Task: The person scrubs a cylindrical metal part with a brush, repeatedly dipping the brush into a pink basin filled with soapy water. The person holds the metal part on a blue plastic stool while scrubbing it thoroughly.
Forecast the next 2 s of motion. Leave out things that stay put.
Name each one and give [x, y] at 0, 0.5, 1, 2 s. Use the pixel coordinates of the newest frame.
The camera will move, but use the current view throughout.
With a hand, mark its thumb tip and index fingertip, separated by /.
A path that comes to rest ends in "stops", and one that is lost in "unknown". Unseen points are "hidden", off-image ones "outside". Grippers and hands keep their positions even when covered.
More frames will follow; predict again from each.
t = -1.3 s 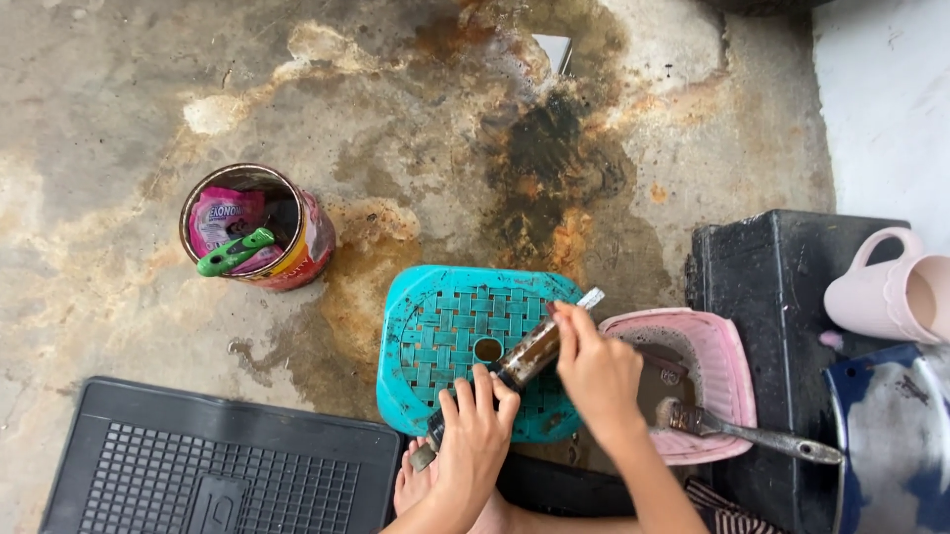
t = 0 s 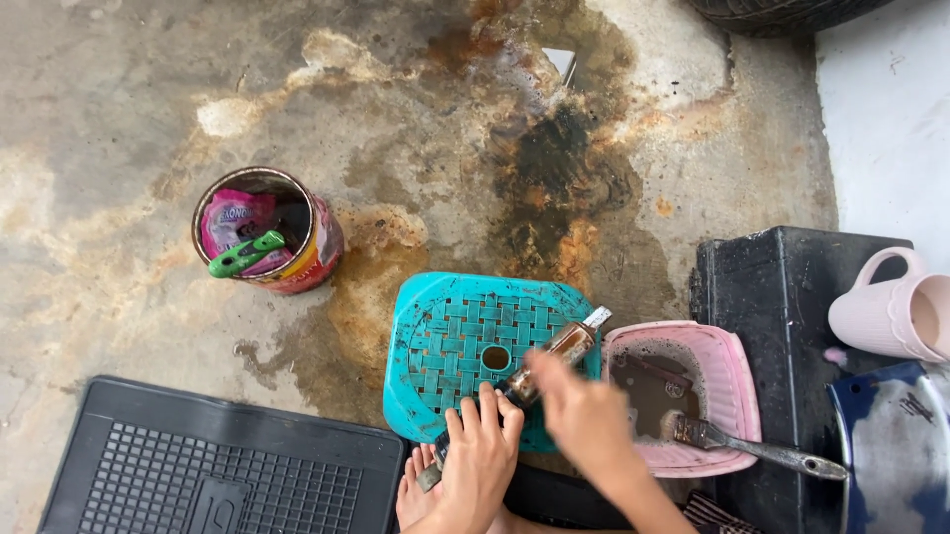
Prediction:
right hand: [548, 376]/[528, 356] [581, 342]/[570, 326] [530, 397]/[517, 372] [532, 402]/[520, 372]

